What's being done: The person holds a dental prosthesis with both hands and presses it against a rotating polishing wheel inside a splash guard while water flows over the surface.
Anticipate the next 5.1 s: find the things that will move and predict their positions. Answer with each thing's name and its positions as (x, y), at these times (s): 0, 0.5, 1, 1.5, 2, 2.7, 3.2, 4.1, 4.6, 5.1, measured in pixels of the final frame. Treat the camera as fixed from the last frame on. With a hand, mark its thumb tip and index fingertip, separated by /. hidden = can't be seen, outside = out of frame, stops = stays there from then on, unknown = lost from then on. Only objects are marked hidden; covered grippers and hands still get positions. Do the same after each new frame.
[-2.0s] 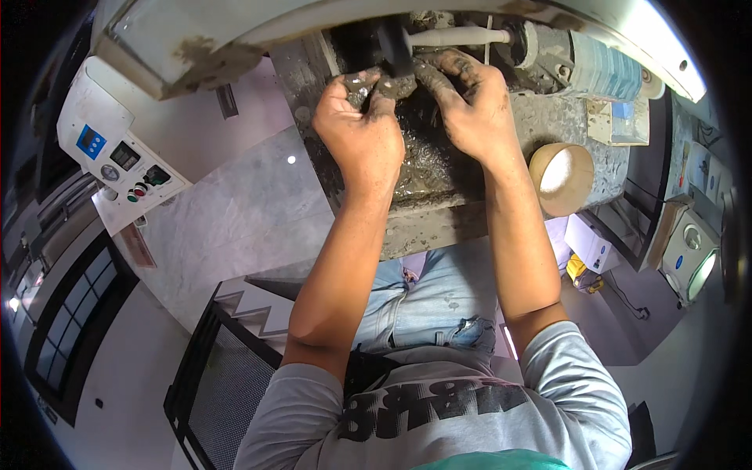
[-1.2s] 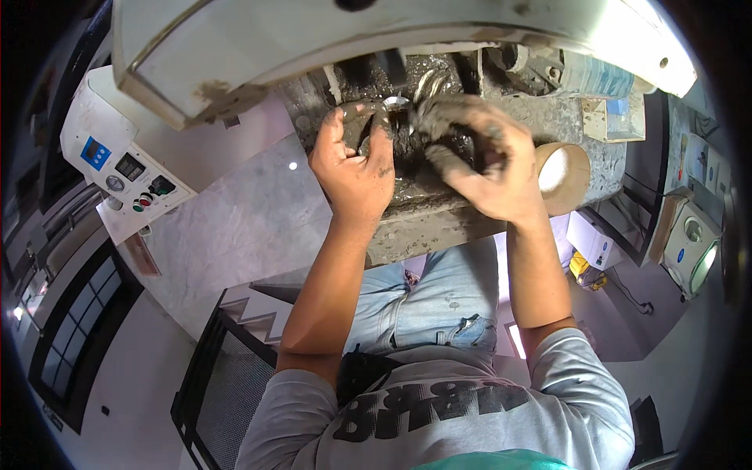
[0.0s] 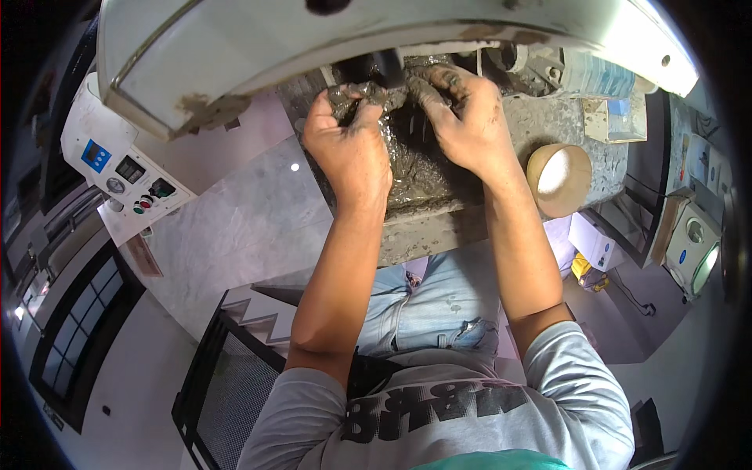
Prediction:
slurry-coated dental prosthesis: (395, 95) (384, 114) (384, 123) (399, 92) (401, 93) (405, 99) (393, 93) (401, 107) (396, 90) (396, 92)
left hand: (379, 101)/(363, 87) (362, 139)/(350, 126) (383, 134)/(371, 121) (380, 97)/(365, 84) (381, 102)/(367, 84) (392, 111)/(381, 101) (378, 101)/(363, 82) (383, 128)/(373, 115) (380, 104)/(362, 86) (380, 105)/(360, 81)
right hand: (427, 95)/(423, 78) (434, 171)/(432, 154) (437, 161)/(425, 117) (421, 88)/(417, 71) (422, 88)/(420, 72) (437, 118)/(432, 88) (428, 98)/(422, 79) (448, 189)/(432, 163) (428, 96)/(425, 81) (423, 96)/(423, 80)

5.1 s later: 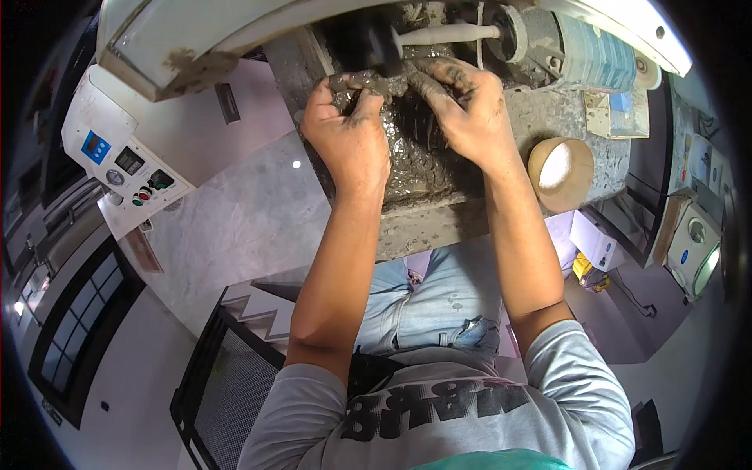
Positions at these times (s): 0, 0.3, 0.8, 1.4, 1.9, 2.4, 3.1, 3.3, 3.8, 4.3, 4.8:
slurry-coated dental prosthesis: (396, 83) (396, 83) (399, 82) (394, 81) (395, 80) (398, 81) (394, 82) (386, 105) (402, 106) (408, 95) (394, 85)
left hand: (380, 96)/(360, 72) (379, 94)/(360, 72) (382, 94)/(368, 77) (373, 94)/(359, 72) (370, 87)/(359, 70) (382, 88)/(368, 69) (375, 89)/(355, 76) (373, 119)/(355, 108) (383, 122)/(367, 116) (390, 109)/(374, 97) (375, 94)/(359, 69)
right hand: (423, 87)/(424, 72) (424, 85)/(424, 68) (430, 80)/(423, 65) (421, 86)/(422, 73) (421, 86)/(419, 75) (426, 82)/(422, 70) (417, 94)/(419, 78) (419, 127)/(429, 72) (443, 166)/(432, 143) (437, 115)/(433, 89) (425, 90)/(424, 73)

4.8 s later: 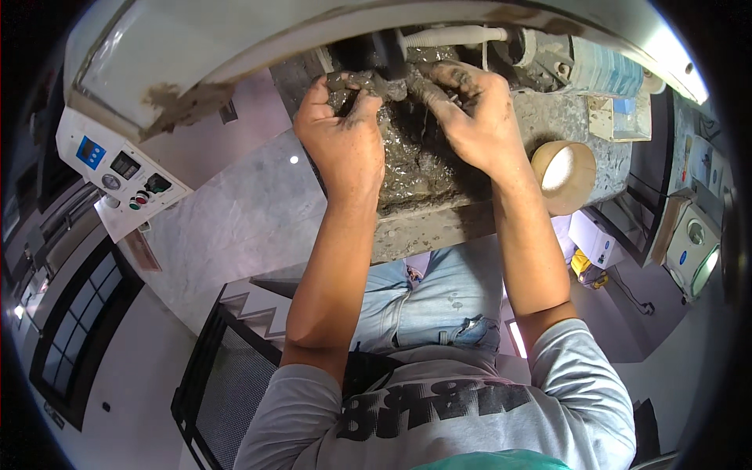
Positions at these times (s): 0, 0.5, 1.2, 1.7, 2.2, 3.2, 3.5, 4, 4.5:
slurry-coated dental prosthesis: (397, 86) (397, 86) (410, 85) (405, 85) (405, 84) (401, 104) (411, 110) (412, 112) (406, 80)
left hand: (377, 95)/(360, 69) (377, 84)/(362, 64) (391, 103)/(375, 87) (384, 98)/(366, 80) (382, 93)/(367, 79) (376, 127)/(360, 116) (383, 139)/(370, 132) (378, 147)/(368, 141) (385, 98)/(367, 87)
right hand: (429, 91)/(428, 73) (425, 96)/(428, 82) (443, 93)/(438, 74) (436, 89)/(433, 70) (432, 87)/(428, 73) (430, 120)/(426, 102) (441, 124)/(435, 104) (442, 124)/(432, 104) (431, 88)/(431, 70)

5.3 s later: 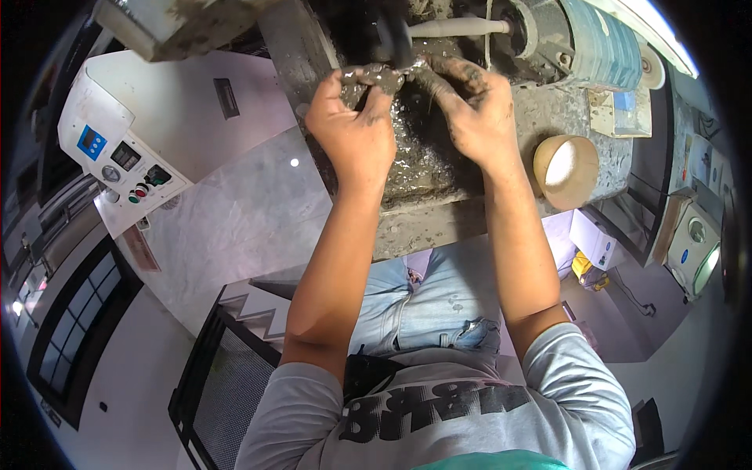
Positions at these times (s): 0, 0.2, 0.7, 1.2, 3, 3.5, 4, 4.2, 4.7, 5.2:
slurry-coated dental prosthesis: (405, 73) (408, 72) (386, 83) (341, 271) (575, 159) (593, 173) stops
small pink dental prosthesis: (505, 204) (505, 204) (505, 204) (505, 204) (505, 204) (475, 188) (465, 179) (477, 191) (393, 144) (341, 121)
left hand: (387, 85)/(369, 72) (390, 79)/(376, 68) (364, 97)/(351, 88) (363, 218)/(334, 220) (423, 153)/(418, 142) (418, 151)/(410, 132) (397, 148)/(392, 133) (412, 154)/(404, 139) (378, 145)/(387, 124) (317, 139)/(329, 121)
right hand: (431, 81)/(428, 66) (433, 75)/(431, 61) (419, 103)/(427, 82) (415, 221)/(422, 165) (573, 159)/(574, 152) (472, 214)/(465, 204) (471, 196)/(469, 179) (475, 211)/(481, 183) (420, 183)/(418, 150) (387, 93)/(390, 59)

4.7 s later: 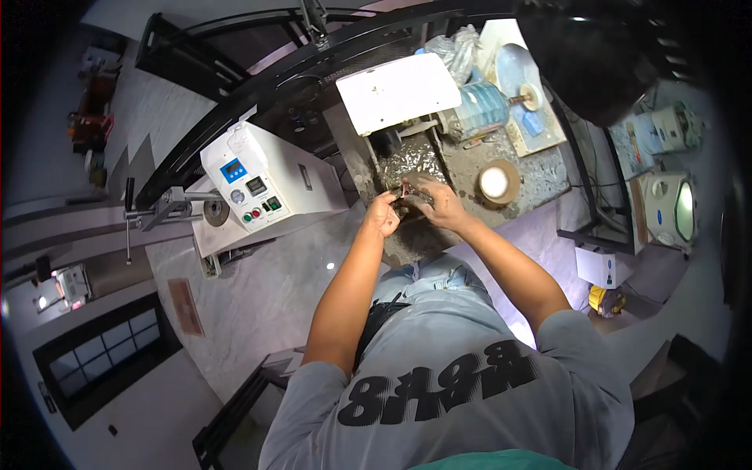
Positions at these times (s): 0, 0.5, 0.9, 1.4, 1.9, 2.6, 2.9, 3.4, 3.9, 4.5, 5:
small pink dental prosthesis: (401, 190) (374, 184) (384, 186) (387, 187) (380, 190) (383, 183) (383, 180) (388, 182) (390, 165) (392, 160) (392, 170)
left hand: (394, 194)/(397, 184) (363, 193)/(368, 184) (375, 194)/(375, 185) (383, 193)/(381, 179) (373, 191)/(370, 181) (375, 186)/(373, 175) (373, 188)/(372, 175) (380, 185)/(379, 176) (384, 160)/(377, 156) (377, 156)/(376, 156) (379, 177)/(378, 168)
right hand: (413, 200)/(408, 182) (397, 171)/(396, 152) (389, 169)/(385, 156) (413, 183)/(409, 174) (397, 196)/(395, 193) (396, 190)/(397, 176) (410, 210)/(415, 199) (414, 175)/(411, 169) (403, 158)/(406, 155) (405, 156)/(408, 152) (406, 196)/(405, 197)

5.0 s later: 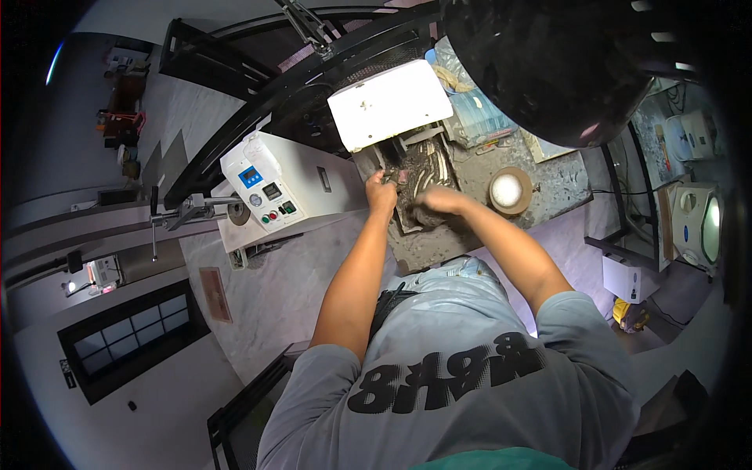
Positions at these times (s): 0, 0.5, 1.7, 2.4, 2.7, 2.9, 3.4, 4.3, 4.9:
left hand: (387, 185)/(387, 176) (386, 172)/(382, 164) (383, 189)/(384, 179) (388, 163)/(386, 158) (387, 161)/(385, 157) (383, 167)/(380, 161) (384, 166)/(385, 160) (393, 187)/(389, 174) (390, 163)/(380, 157)
right hand: (412, 204)/(413, 205) (408, 165)/(409, 160) (414, 189)/(409, 186) (411, 159)/(414, 155) (408, 161)/(412, 157) (407, 167)/(409, 160) (408, 169)/(412, 163) (419, 179)/(411, 171) (408, 160)/(411, 156)

